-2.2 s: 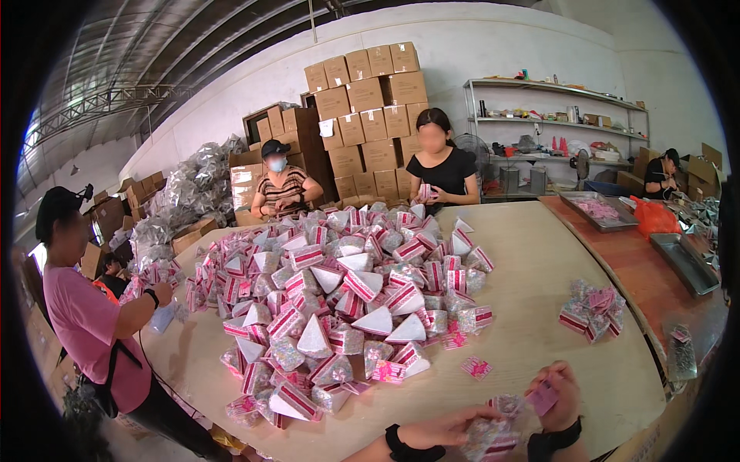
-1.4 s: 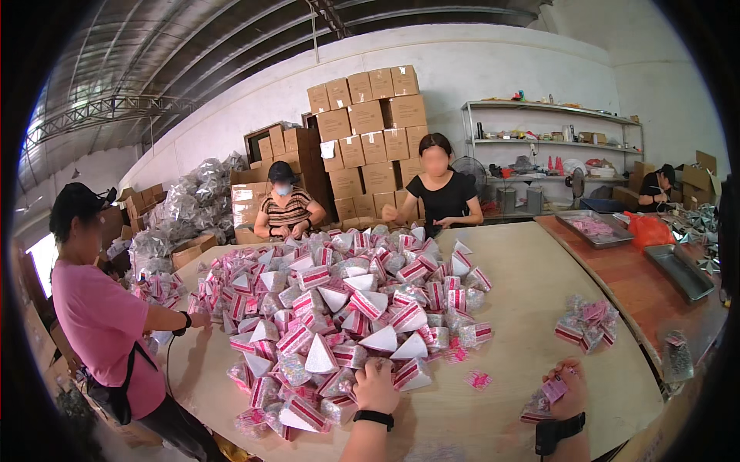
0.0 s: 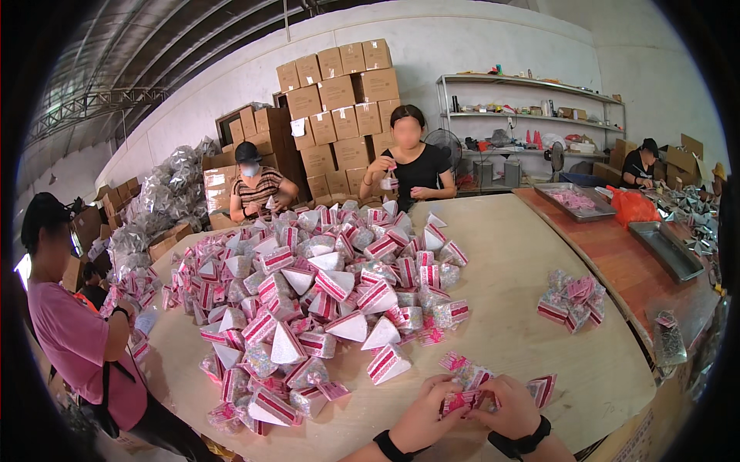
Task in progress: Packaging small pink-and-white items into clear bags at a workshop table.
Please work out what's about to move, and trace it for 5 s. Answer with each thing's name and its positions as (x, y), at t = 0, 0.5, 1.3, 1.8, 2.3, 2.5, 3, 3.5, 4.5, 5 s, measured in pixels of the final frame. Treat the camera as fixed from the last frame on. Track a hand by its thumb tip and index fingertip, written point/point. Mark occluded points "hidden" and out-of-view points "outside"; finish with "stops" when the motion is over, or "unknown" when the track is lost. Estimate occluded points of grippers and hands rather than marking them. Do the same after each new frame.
bunch of bagged cake-slice toys: (536, 392) (531, 395) (484, 417) (485, 421) (486, 413) (487, 413) (483, 415) stops
bagged cake-slice toy with pink tag: (465, 390) (476, 400) hidden hidden hidden hidden hidden hidden hidden hidden
bagged cake-slice toy with pink tag: (388, 365) (388, 365) (388, 365) (388, 365) (388, 365) (388, 365) (388, 365) (388, 365) (402, 363) (432, 365)
left hand: (464, 410)/(460, 386) (459, 413)/(458, 392) (463, 413)/(464, 401) (464, 413)/(469, 404) (358, 361)/(342, 344) (375, 377)/(362, 353) (370, 388)/(364, 384) (370, 401)/(357, 389) (395, 383)/(387, 349) (415, 388)/(413, 363)
right hand: (468, 416)/(483, 392) (482, 409)/(489, 403) (488, 403)/(495, 392) (485, 410)/(486, 404) (516, 384)/(521, 375) (516, 384)/(520, 376) (506, 388)/(505, 384) (500, 392)/(499, 387) (495, 395)/(494, 389) (491, 397)/(492, 388)

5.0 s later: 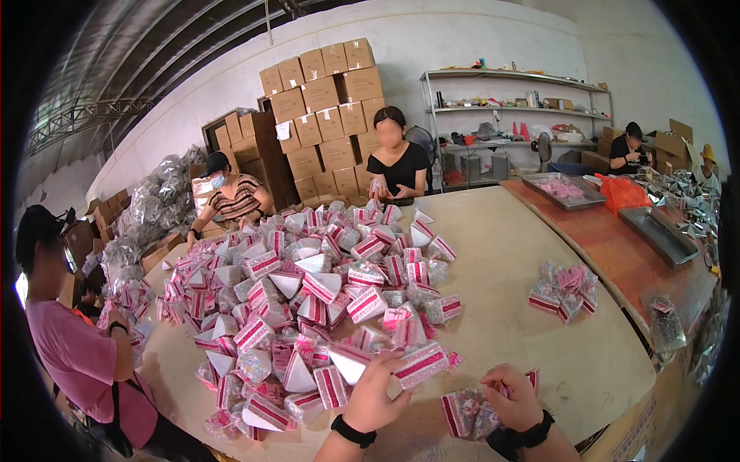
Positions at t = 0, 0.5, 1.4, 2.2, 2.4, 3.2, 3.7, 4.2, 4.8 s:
bunch of bagged cake-slice toys: (474, 412) (482, 418) (513, 392) (481, 415) (485, 400) (510, 377) (504, 385) (540, 400) outside
bagged cake-slice toy with pink tag: (421, 364) (457, 385) (457, 431) hidden hidden hidden hidden hidden hidden
left hand: (408, 388)/(403, 362) (427, 409)/(440, 398) (423, 451)/(445, 405) (440, 433)/(455, 402) (438, 422)/(448, 398) (516, 411)/(518, 373) (483, 442)/(483, 406) (499, 451)/(504, 417) outside
right hand: (485, 393)/(485, 384) (482, 391)/(486, 370) (462, 414)/(459, 377) (492, 390)/(493, 374) (501, 377)/(508, 363) (515, 382)/(507, 376) (519, 355)/(515, 347) (560, 348)/(562, 351) outside

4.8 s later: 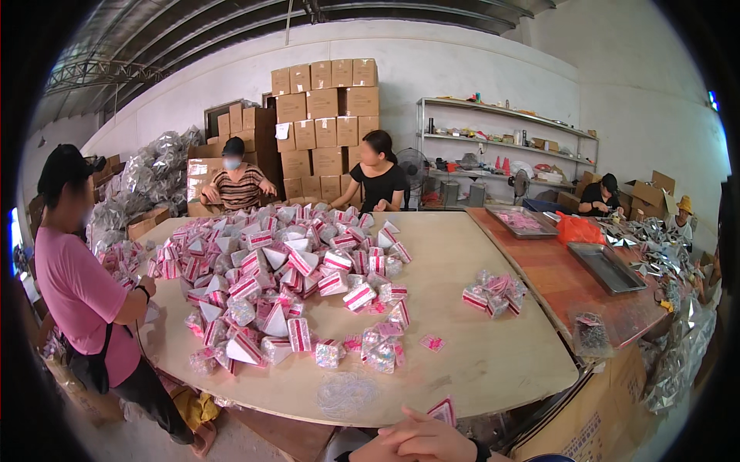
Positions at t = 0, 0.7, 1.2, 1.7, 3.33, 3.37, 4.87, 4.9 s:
bunch of bagged cake-slice toys: (441, 416) hidden hidden hidden (365, 431) (366, 431) (320, 454) (320, 453)
left hand: (419, 454)/(430, 435) outside outside outside (367, 445)/(372, 438) (368, 445)/(373, 438) (309, 454)/(319, 461) (312, 454)/(321, 461)
right hand: (410, 452)/(403, 454) outside outside/(389, 461) outside outside/(379, 436) outside/(375, 437) (422, 351)/(426, 332) (416, 352)/(420, 330)

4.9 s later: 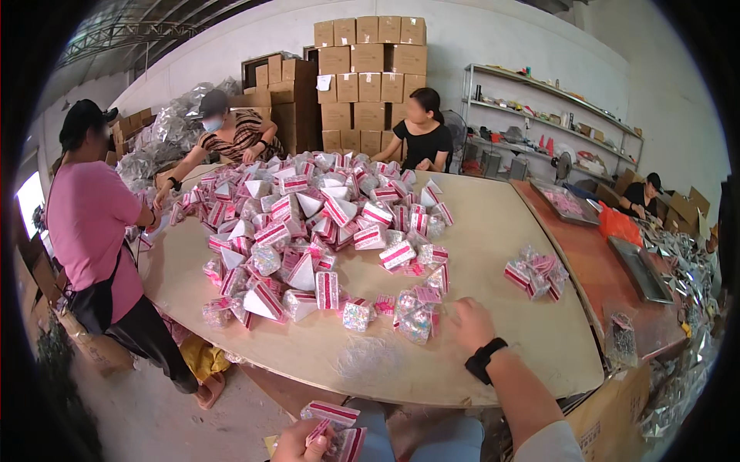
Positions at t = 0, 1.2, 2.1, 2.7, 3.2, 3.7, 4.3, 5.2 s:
bunch of bagged cake-slice toys: (332, 431) (336, 437) (373, 416) (354, 409) (380, 414) (377, 415) (380, 426) (388, 440)
bagged cake-slice toy with pink tag: (415, 320) (407, 318) (384, 441) (400, 445) (384, 457) hidden hidden hidden
left hand: (322, 433)/(330, 439) (339, 450)/(333, 443) (399, 435)/(385, 410) (357, 416)/(367, 412) (388, 426)/(396, 417) (394, 434)/(395, 424) (399, 453)/(401, 438) (409, 461)/(411, 453)
right hand: (448, 323)/(455, 299) (431, 302)/(435, 296) (391, 414)/(397, 411) (447, 407)/(459, 415) (387, 428)/(389, 420) (395, 445)/(381, 416) (401, 441)/(395, 421) (404, 446)/(400, 430)

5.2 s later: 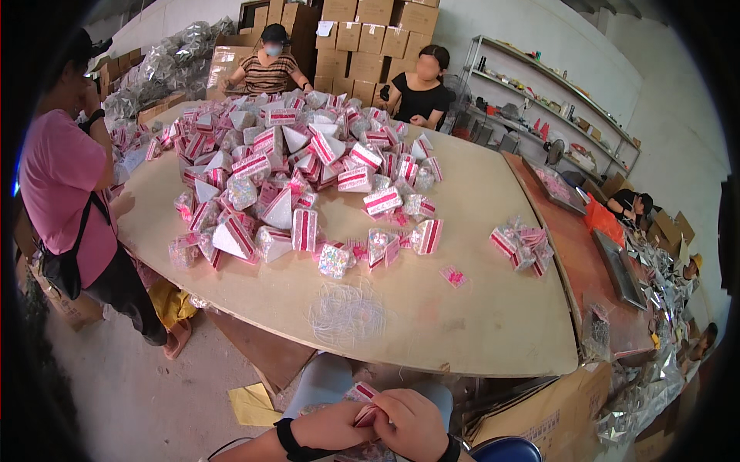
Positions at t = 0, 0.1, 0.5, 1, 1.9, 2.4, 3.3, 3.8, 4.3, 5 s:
bunch of bagged cake-slice toys: (362, 407) (362, 412) (366, 420) (308, 391) (299, 394) (355, 405) (358, 423) (353, 425) (357, 412) (332, 388)
bagged cake-slice toy with pink tag: (335, 260) (335, 260) (335, 260) (335, 260) (345, 349) (380, 432) (380, 421) (386, 409) hidden hidden
left hand: (383, 431)/(385, 422) (379, 435)/(380, 430) (373, 437)/(377, 439) (326, 409)/(327, 400) (283, 381)/(312, 378) (333, 416)/(371, 403) (358, 395)/(374, 386) (359, 409)/(369, 387) (362, 414)/(368, 393) (339, 392)/(340, 394)
right hand: (379, 415)/(377, 396) (378, 414)/(377, 398) (380, 418)/(381, 405) (323, 353)/(320, 319) (364, 372)/(367, 345) (427, 457)/(429, 458) (394, 439)/(395, 411) (386, 425)/(401, 393) (391, 428)/(379, 418) outside/(372, 458)

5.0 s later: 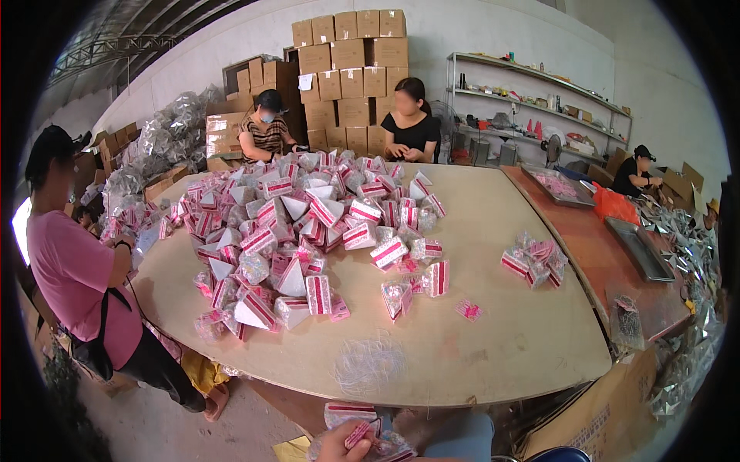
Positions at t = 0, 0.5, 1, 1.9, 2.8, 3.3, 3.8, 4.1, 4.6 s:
bunch of bagged cake-slice toys: (362, 433) (380, 437) (381, 437) (395, 442) (384, 436) (383, 434) (360, 439) (341, 442) (317, 430)
left hand: (368, 436)/(371, 437) (378, 461)/(402, 442) outside outside/(424, 443) (399, 443)/(402, 430) (399, 444)/(402, 432) (367, 448)/(373, 448) (351, 458)/(352, 461) (316, 445)/(325, 448)
right hand: outside (409, 456)/(409, 451) outside/(405, 455) (406, 449)/(405, 444) (408, 457)/(400, 436) (407, 455)/(394, 429) (410, 430)/(399, 416) (415, 312)/(419, 296) (407, 306)/(417, 286)

